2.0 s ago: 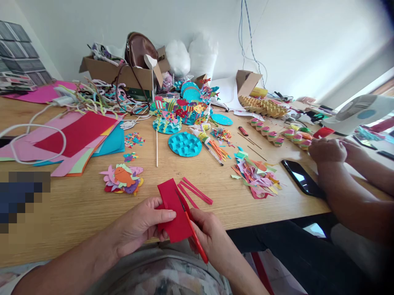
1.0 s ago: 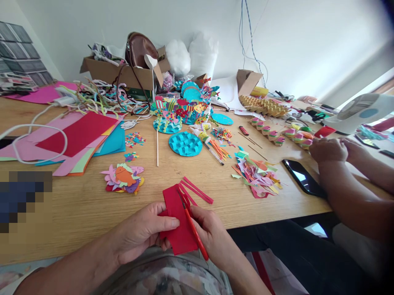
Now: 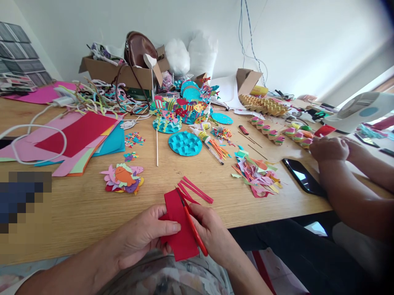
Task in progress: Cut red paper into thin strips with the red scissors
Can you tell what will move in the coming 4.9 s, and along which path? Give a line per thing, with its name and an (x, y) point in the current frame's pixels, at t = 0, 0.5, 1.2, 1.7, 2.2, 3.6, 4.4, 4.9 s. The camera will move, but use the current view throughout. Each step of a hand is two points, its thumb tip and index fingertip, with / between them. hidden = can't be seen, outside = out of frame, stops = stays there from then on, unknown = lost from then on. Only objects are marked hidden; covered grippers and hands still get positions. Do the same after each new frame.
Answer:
red paper sheet: (181, 225) (175, 216) (163, 194) (170, 196) (170, 196) (162, 196) (164, 194) (172, 199)
red scissors: (192, 224) (199, 219) (209, 208) (195, 201) (195, 201) (209, 201) (232, 192) (194, 197)
left hand: (185, 226)/(190, 223) (181, 219)/(185, 218) (171, 196)/(169, 198) (178, 200)/(180, 197) (173, 192)/(178, 190) (162, 189)/(161, 190) (164, 186)/(169, 178) (174, 193)/(178, 190)
right hand: (180, 213)/(180, 228) (186, 210)/(191, 232) (195, 202)/(197, 219) (176, 209)/(184, 202) (176, 211)/(186, 202) (207, 198)/(209, 197) (220, 191)/(223, 191) (179, 202)/(186, 199)

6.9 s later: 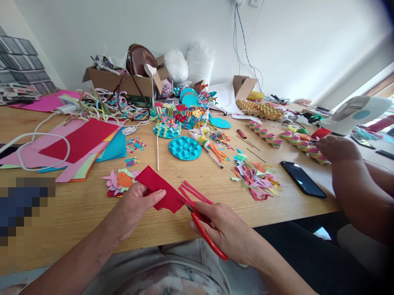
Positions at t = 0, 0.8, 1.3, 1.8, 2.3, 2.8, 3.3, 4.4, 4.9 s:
red paper sheet: (161, 189) (161, 190) (160, 190) (159, 190) (163, 195) (163, 195) (163, 195) (165, 202) (167, 206)
red scissors: (202, 229) (201, 229) (200, 225) (201, 231) (198, 229) (197, 229) (195, 226) (192, 227) (191, 228)
left hand: (169, 191)/(173, 191) (170, 190)/(175, 190) (169, 191)/(170, 197) (167, 191)/(166, 196) (170, 195)/(170, 200) (172, 198)/(172, 199) (170, 197)/(171, 199) (172, 203)/(174, 200) (176, 209)/(177, 212)
right hand: (190, 220)/(202, 229) (191, 219)/(202, 230) (192, 219)/(206, 233) (189, 224)/(201, 237) (185, 221)/(194, 236) (183, 220)/(192, 235) (183, 221)/(195, 234) (178, 221)/(180, 235) (176, 222)/(181, 235)

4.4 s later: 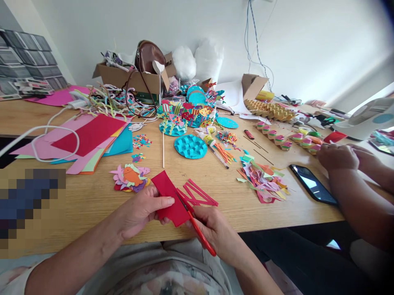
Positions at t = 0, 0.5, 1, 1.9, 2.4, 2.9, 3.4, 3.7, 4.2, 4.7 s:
red paper sheet: (171, 198) (172, 203) (172, 205) (176, 204) (176, 204) (166, 200) (173, 211) (175, 215) stops
red scissors: (197, 225) (196, 226) (194, 226) (203, 207) (202, 208) (199, 235) (196, 232) (194, 230) (194, 228) (192, 226)
left hand: (177, 200)/(179, 197) (181, 206)/(182, 209) (179, 207)/(183, 204) (186, 204)/(189, 200) (179, 194)/(183, 190) (168, 188)/(173, 181) (175, 198)/(181, 192) (175, 200)/(183, 195) (177, 202)/(184, 196) (178, 202)/(184, 198)
right hand: (183, 218)/(185, 232) (181, 219)/(186, 232) (180, 218)/(182, 233) (183, 209)/(192, 210) (183, 210)/(193, 211) (187, 227)/(199, 247) (182, 218)/(187, 241) (180, 216)/(185, 238) (180, 214)/(184, 234) (181, 214)/(184, 234)

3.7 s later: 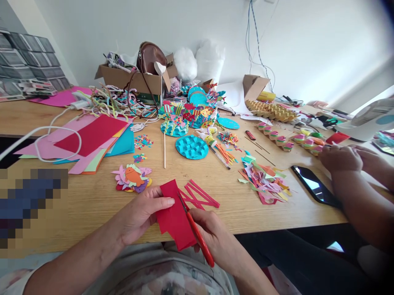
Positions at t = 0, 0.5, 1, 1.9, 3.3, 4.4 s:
red paper sheet: (177, 216) (178, 217) (178, 216) (183, 222) (179, 204) (169, 187)
red scissors: (196, 231) (196, 228) (194, 227) (198, 224) (200, 200) (204, 236)
left hand: (177, 201)/(185, 195) (179, 203)/(186, 197) (180, 202)/(186, 199) (188, 207)/(193, 205) (183, 205)/(188, 202) (175, 189)/(176, 189)
right hand: (182, 217)/(187, 239) (182, 214)/(186, 235) (183, 215)/(186, 234) (185, 210)/(192, 229) (181, 211)/(191, 200) (194, 231)/(207, 246)

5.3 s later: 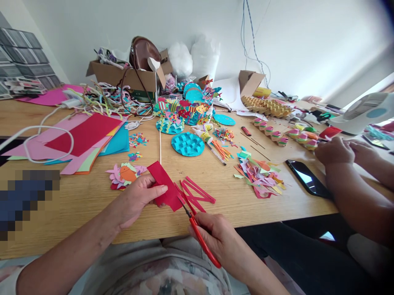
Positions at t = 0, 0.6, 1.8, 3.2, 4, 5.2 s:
red paper sheet: (166, 186) (167, 189) (167, 191) (171, 199) (173, 201) (174, 202)
red scissors: (198, 229) (199, 232) (196, 233) (193, 229) (191, 225) (195, 209)
left hand: (172, 187)/(175, 183) (173, 191)/(173, 194) (172, 193)/(175, 189) (175, 199)/(179, 196) (177, 202)/(180, 199) (179, 199)/(183, 194)
right hand: (190, 224)/(205, 241) (186, 223)/(198, 245) (182, 225)/(193, 244) (179, 220)/(184, 236) (179, 216)/(186, 235) (181, 216)/(186, 211)

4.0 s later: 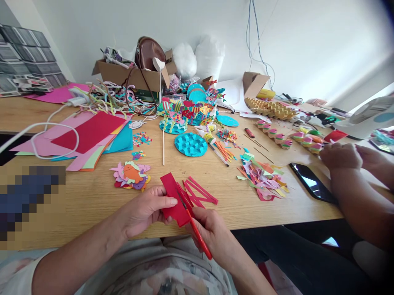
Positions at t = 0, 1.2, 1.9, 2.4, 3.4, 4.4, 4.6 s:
red paper sheet: (176, 200) (177, 201) (166, 197) (174, 209) (176, 211) (180, 221) (179, 218)
red scissors: (195, 225) (198, 209) (202, 234) (196, 234) (193, 229) (193, 223) (193, 222)
left hand: (181, 202)/(183, 199) (183, 198)/(186, 194) (169, 187)/(174, 179) (176, 195)/(183, 188) (178, 199)/(186, 193) (184, 207)/(193, 200) (184, 208)/(194, 201)
right hand: (183, 215)/(189, 235) (185, 215)/(189, 211) (189, 224)/(199, 243) (182, 218)/(190, 240) (180, 217)/(191, 234) (184, 212)/(189, 231) (184, 209)/(188, 229)

